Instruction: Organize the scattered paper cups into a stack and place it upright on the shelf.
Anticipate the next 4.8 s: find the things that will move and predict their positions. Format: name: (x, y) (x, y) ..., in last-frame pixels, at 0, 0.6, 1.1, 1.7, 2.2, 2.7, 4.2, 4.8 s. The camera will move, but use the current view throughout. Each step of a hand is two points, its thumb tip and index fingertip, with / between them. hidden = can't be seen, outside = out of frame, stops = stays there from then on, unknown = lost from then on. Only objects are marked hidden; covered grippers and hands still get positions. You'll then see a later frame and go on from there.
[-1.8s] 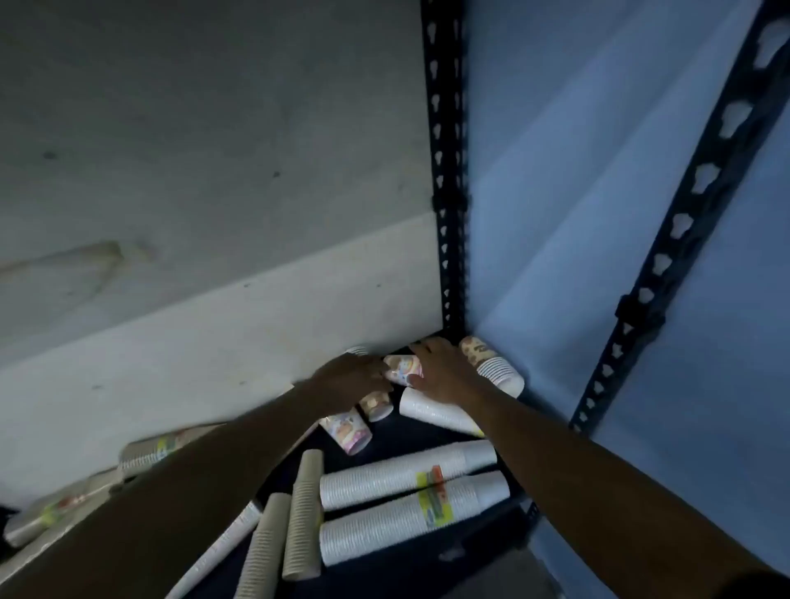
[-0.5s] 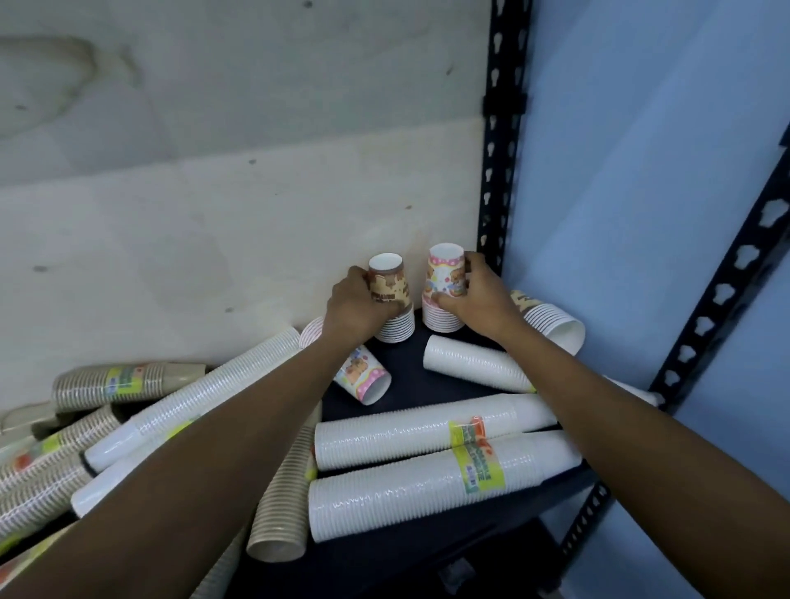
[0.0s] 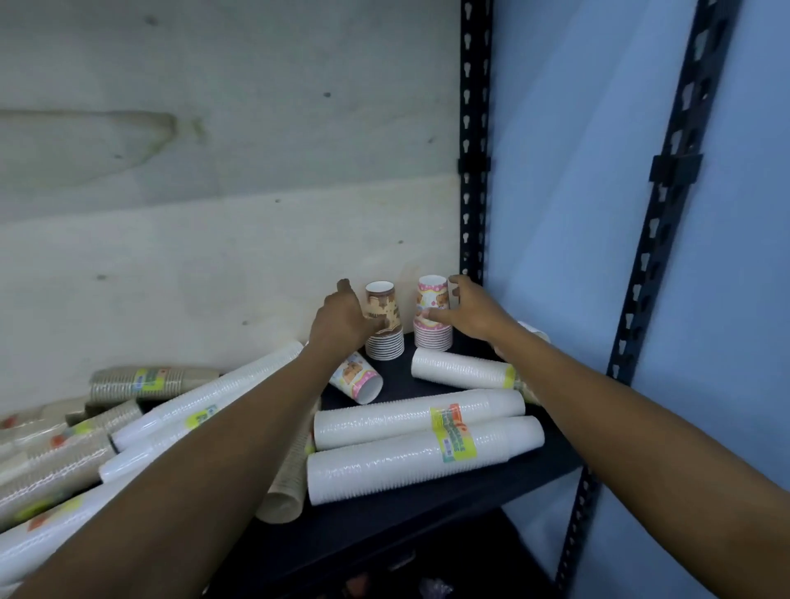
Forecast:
brown patterned paper cup stack: (383, 321) (389, 338) stops
pink patterned paper cup stack: (352, 375) (349, 372) (355, 375) (386, 339) (398, 321) (398, 314) (419, 337) (419, 337)
brown patterned paper cup stack: (528, 336) (502, 334) (506, 332) (504, 310) (502, 324) (485, 328) (485, 336) (485, 336)
left hand: (387, 321)/(347, 294) (331, 384)/(365, 349) (348, 384)/(379, 358) (392, 336)/(381, 305) (400, 306)/(390, 290) (400, 303)/(386, 284) (440, 379)/(428, 343) (425, 431)/(436, 393)
right hand: (423, 314)/(447, 286) (483, 326)/(503, 314) (499, 345)/(512, 323) (492, 337)/(521, 303) (499, 357)/(515, 328) (485, 366)/(493, 324) (517, 382)/(520, 344) (553, 410)/(537, 367)

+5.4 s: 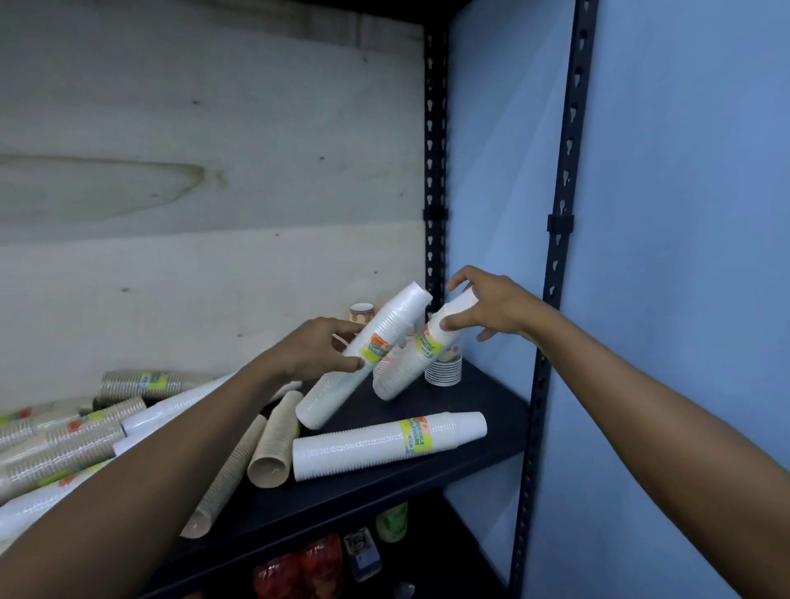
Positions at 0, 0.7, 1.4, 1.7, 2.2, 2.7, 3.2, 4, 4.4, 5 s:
tall white cup stack: (364, 356) (327, 326) (316, 323) (317, 323) (314, 317) stops
tall white cup stack: (426, 343) (396, 334) (356, 338) stops
tall white cup stack: (389, 445) (389, 445) (389, 445) (389, 445) (389, 445) (389, 445) (386, 436) (389, 395) (411, 364) (410, 351)
tall white cup stack: (56, 497) (56, 497) (56, 497) (56, 497) (56, 497) (56, 497) (116, 490) (100, 394) (201, 334) (311, 359)
left hand: (359, 363)/(371, 332) (334, 332)/(318, 314) (325, 331)/(306, 312) (326, 335)/(298, 313) (288, 369)/(280, 351) (227, 408)/(224, 385) (165, 479)/(175, 430) (129, 397)/(140, 367) (197, 344)/(240, 325) (307, 356)/(326, 364)
right hand: (444, 325)/(447, 291) (393, 290)/(411, 268) (350, 311)/(359, 288) (351, 313)/(362, 284) (391, 389)/(399, 368) (414, 451)/(403, 405) (451, 457)/(428, 417) (429, 377)/(432, 335) (426, 328)/(442, 294) (414, 315)/(432, 276)

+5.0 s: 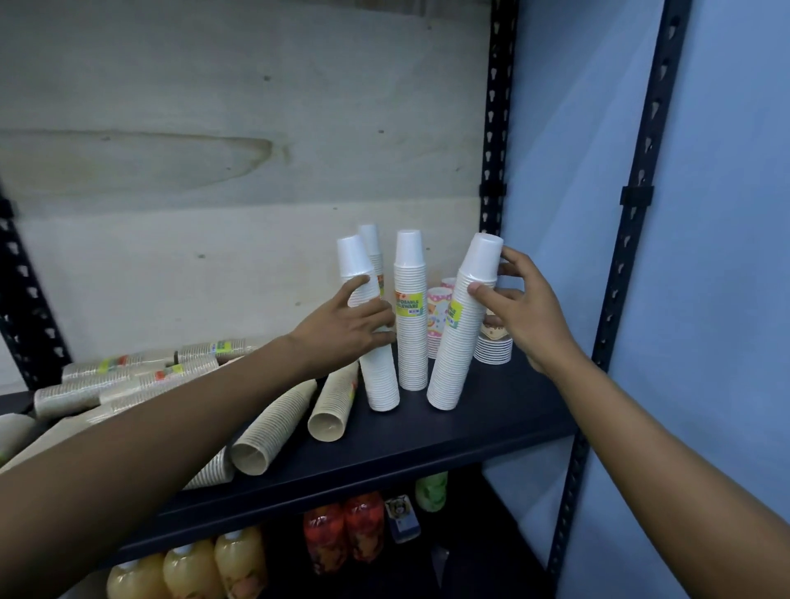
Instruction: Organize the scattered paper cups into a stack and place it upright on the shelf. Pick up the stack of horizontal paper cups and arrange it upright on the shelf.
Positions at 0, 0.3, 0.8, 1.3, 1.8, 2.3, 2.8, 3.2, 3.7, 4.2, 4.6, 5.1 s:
tall white cup stack: (464, 321) (453, 318) (445, 318) stops
tall white cup stack: (274, 372) (274, 372) (274, 372) (274, 372) (274, 372) (271, 383) (273, 382) (274, 363) (265, 313) (277, 286) (296, 289) (297, 290)
tall white cup stack: (268, 356) (268, 356) (268, 356) (268, 356) (268, 356) (254, 362) (268, 362) (269, 331) (306, 280) (326, 289) (330, 296) (325, 297)
left hand: (363, 321)/(380, 331) (374, 320)/(390, 327) (369, 326)/(395, 327) (303, 360)/(337, 348) (214, 388)/(221, 365) (229, 403)/(224, 371) (234, 412)/(234, 377) (236, 381)/(230, 358) (234, 285)/(224, 274) (273, 244)/(261, 226) (291, 249)/(279, 231) (293, 249)/(277, 233)
right hand: (470, 285)/(490, 247) (452, 284)/(474, 245) (441, 300)/(457, 276) (453, 322)/(465, 300) (310, 371)/(310, 352) (252, 355)/(249, 335) (250, 370)/(234, 354) (252, 334)/(239, 312) (294, 261)/(307, 239) (313, 263)/(332, 239) (316, 271)/(334, 249) (310, 270)/(335, 248)

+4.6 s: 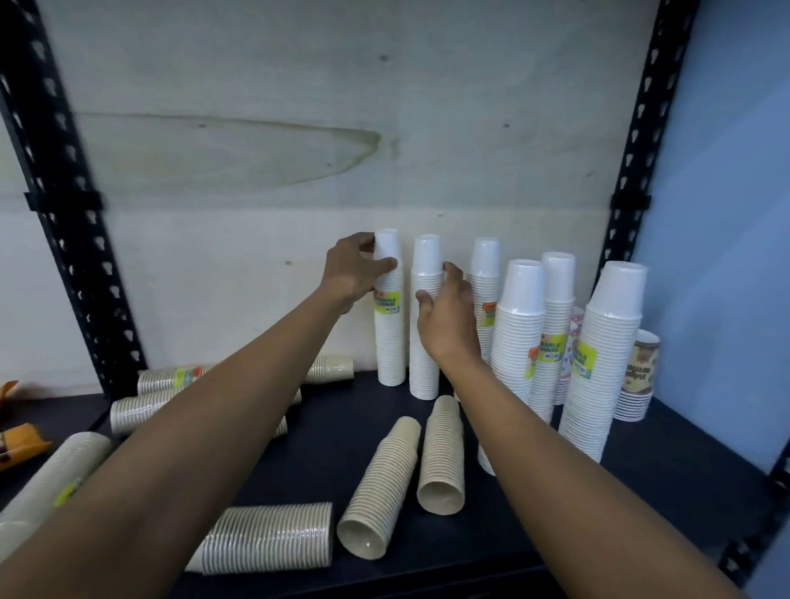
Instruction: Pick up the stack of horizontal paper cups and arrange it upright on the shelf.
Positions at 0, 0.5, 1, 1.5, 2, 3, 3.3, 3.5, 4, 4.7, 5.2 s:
beige paper cup stack: (379, 487) (379, 487) (379, 487) (379, 487) (382, 495) (363, 370) (383, 370) (382, 378) stops
beige paper cup stack: (442, 455) (442, 455) (442, 455) (442, 455) (439, 459) (437, 363) (431, 373) (426, 381) (424, 385) (414, 394) (414, 394)
left hand: (393, 262)/(378, 240) (396, 263)/(375, 242) (376, 303)/(344, 283) (413, 438)/(384, 414) (412, 473)/(386, 425) (372, 385)/(355, 346) (392, 382)/(370, 343) (392, 390)/(372, 350) (392, 395)/(371, 347) (286, 400)/(269, 387) (237, 397)/(213, 389)
right hand: (424, 291)/(445, 265) (416, 290)/(445, 265) (404, 288)/(443, 267) (428, 408)/(446, 399) (423, 454)/(435, 434) (421, 414)/(461, 349) (420, 416)/(450, 366) (415, 425)/(445, 379) (407, 426)/(453, 399) (337, 439)/(367, 452) (290, 382)/(304, 372)

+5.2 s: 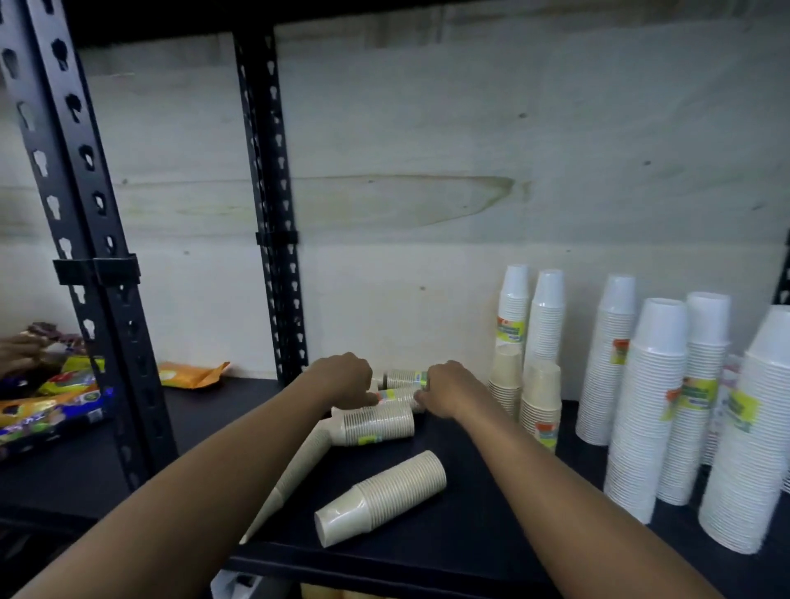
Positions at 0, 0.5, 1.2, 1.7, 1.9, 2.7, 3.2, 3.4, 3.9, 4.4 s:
beige paper cup stack: (383, 399) (381, 401) (380, 382) (413, 362) (421, 352) (438, 358) (446, 369) stops
beige paper cup stack: (417, 380) (421, 379) (433, 344) (464, 347) (468, 360) (471, 369) (491, 385) stops
beige paper cup stack: (290, 475) (290, 475) (290, 475) (290, 475) (290, 475) (290, 475) (290, 475) (290, 475) (277, 486) (283, 481)
beige paper cup stack: (380, 498) (380, 498) (380, 498) (380, 498) (380, 498) (380, 498) (380, 498) (380, 498) (388, 515) (393, 517)
left hand: (379, 397)/(360, 388) (383, 407)/(384, 392) (377, 390)/(387, 366) (412, 368)/(407, 323) (426, 360)/(416, 312) (444, 368)/(438, 315) (392, 392)/(384, 374) (352, 422)/(341, 411) (305, 470)/(279, 448) (268, 531)/(288, 442)
right hand: (420, 392)/(431, 386) (442, 389)/(440, 372) (427, 337)/(430, 308) (460, 325)/(460, 301) (462, 342)/(467, 317) (458, 357)/(475, 327) (424, 350)/(438, 336) (405, 416)/(427, 400) (401, 496)/(369, 458) (402, 525)/(370, 493)

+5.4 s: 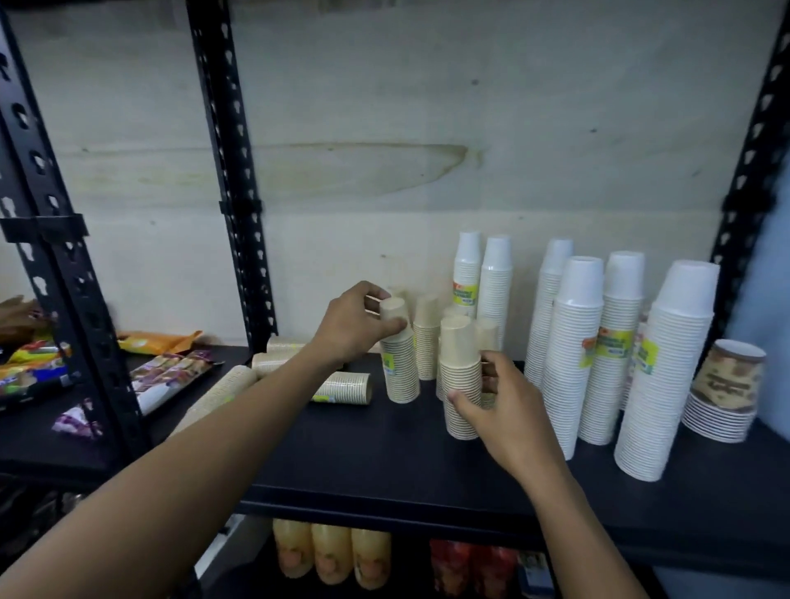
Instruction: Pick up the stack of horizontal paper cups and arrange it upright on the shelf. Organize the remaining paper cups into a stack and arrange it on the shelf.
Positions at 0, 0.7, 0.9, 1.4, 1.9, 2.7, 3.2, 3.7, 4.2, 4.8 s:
beige paper cup stack: (397, 350) (421, 363) stops
beige paper cup stack: (462, 377) (481, 398) (482, 398) (476, 403) stops
beige paper cup stack: (216, 398) (216, 398) (216, 398) (216, 398) (215, 399) (212, 402) (198, 388) (173, 407) stops
beige paper cup stack: (327, 387) (327, 387) (327, 387) (327, 387) (327, 387) (300, 400) (286, 375) (230, 353) (188, 373) (186, 373)
left hand: (403, 323)/(389, 301) (428, 339)/(414, 316) (433, 341)/(415, 319) (393, 363)/(378, 345) (294, 402)/(282, 397) (220, 439)/(207, 391) (208, 398)/(200, 368) (185, 375)/(159, 333) (187, 386)/(163, 343) (184, 381)/(154, 329)
right hand: (447, 393)/(470, 354) (468, 417)/(496, 381) (470, 422)/(499, 390) (460, 435)/(482, 452) (321, 460)/(345, 462) (285, 414)/(293, 375) (301, 389)/(296, 351) (233, 358)/(246, 325) (186, 379)/(203, 348) (229, 375)/(239, 357)

